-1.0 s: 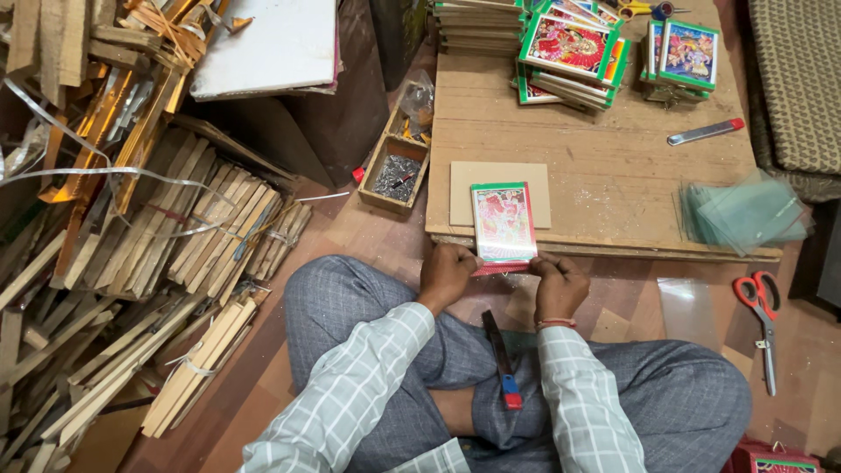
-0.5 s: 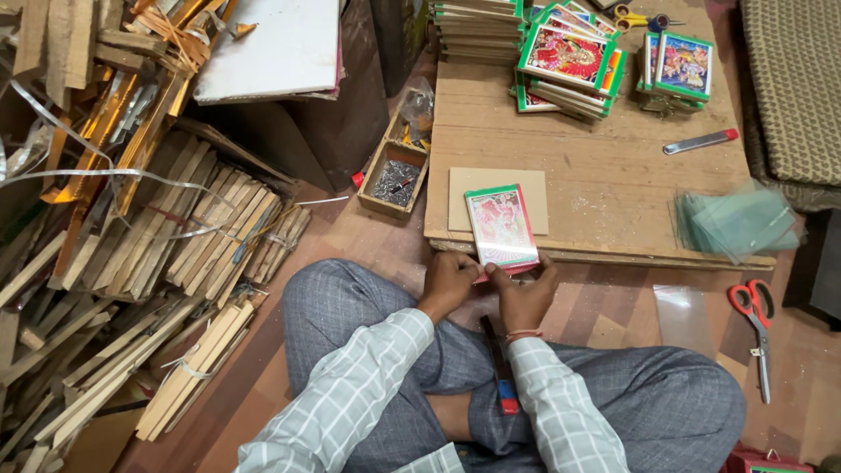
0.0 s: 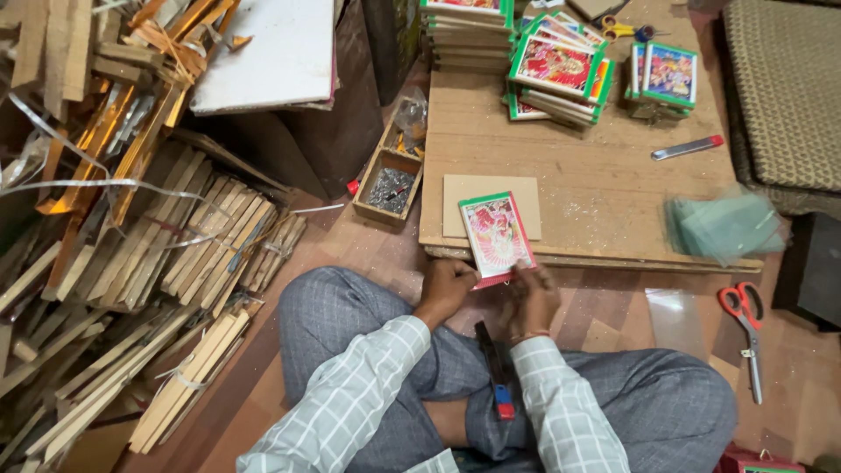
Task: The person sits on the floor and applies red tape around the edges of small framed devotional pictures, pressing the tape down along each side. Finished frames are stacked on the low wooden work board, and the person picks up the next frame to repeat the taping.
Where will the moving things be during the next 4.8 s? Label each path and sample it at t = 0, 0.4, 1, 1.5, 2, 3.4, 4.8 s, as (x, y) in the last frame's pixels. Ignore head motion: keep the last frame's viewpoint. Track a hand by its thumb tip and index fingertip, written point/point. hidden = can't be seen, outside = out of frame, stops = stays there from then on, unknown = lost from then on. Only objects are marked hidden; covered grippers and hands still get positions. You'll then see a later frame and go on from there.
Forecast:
small framed devotional picture with red tape edge: (497, 238) (509, 231) (508, 210) (515, 222) (514, 221) (503, 209) (507, 203)
red tape roll: hidden (490, 296) (517, 266) (543, 237) (545, 235) (548, 225) (549, 210)
long utility knife with blue and red end: (494, 372) (494, 372) (494, 372) (494, 372) (494, 372) (494, 372) (551, 302)
left hand: (480, 274)/(478, 277) (495, 276)/(487, 265) (515, 222)/(509, 190) (521, 208)/(511, 201) (518, 209)/(509, 201) (500, 180)/(498, 184) (494, 177)/(491, 184)
right hand: (522, 260)/(522, 259) (510, 265)/(511, 256) (532, 217)/(529, 213) (524, 219)/(528, 217) (532, 207)/(535, 212) (524, 194)/(524, 196) (571, 284)/(538, 272)

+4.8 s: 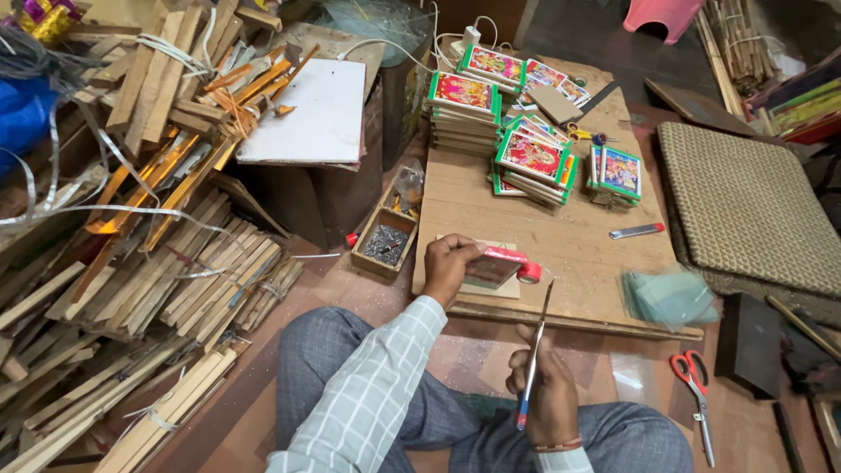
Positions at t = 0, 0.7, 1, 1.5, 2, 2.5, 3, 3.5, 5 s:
long utility knife with blue and red end: (535, 352) (522, 347) (516, 299) (509, 294) (509, 284) (494, 294) (493, 298) (492, 285) (479, 389)
right hand: (549, 340)/(519, 328) (523, 347)/(532, 316) (511, 323)/(527, 289) (508, 319)/(519, 285) (509, 309)/(520, 274) (493, 319)/(505, 286) (489, 326)/(504, 289) (489, 306)/(508, 273) (513, 249)/(516, 248)

